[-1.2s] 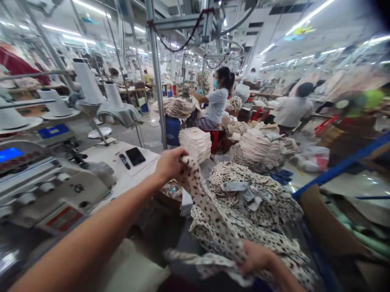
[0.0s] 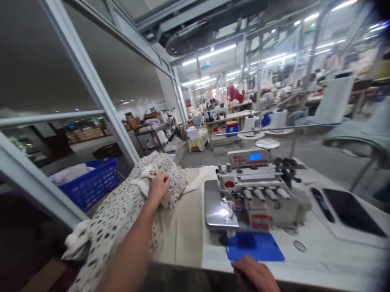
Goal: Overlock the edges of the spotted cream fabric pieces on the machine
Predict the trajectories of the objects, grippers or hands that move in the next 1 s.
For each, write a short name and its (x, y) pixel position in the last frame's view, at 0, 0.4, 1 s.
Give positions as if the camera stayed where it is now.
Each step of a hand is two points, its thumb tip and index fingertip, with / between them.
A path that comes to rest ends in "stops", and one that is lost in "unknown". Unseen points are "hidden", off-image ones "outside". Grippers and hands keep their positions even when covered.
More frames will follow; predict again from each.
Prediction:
spotted cream fabric piece: hidden (155, 173) (189, 229)
left hand: (170, 179)/(171, 182) (161, 172)/(160, 172) (183, 216)/(180, 209)

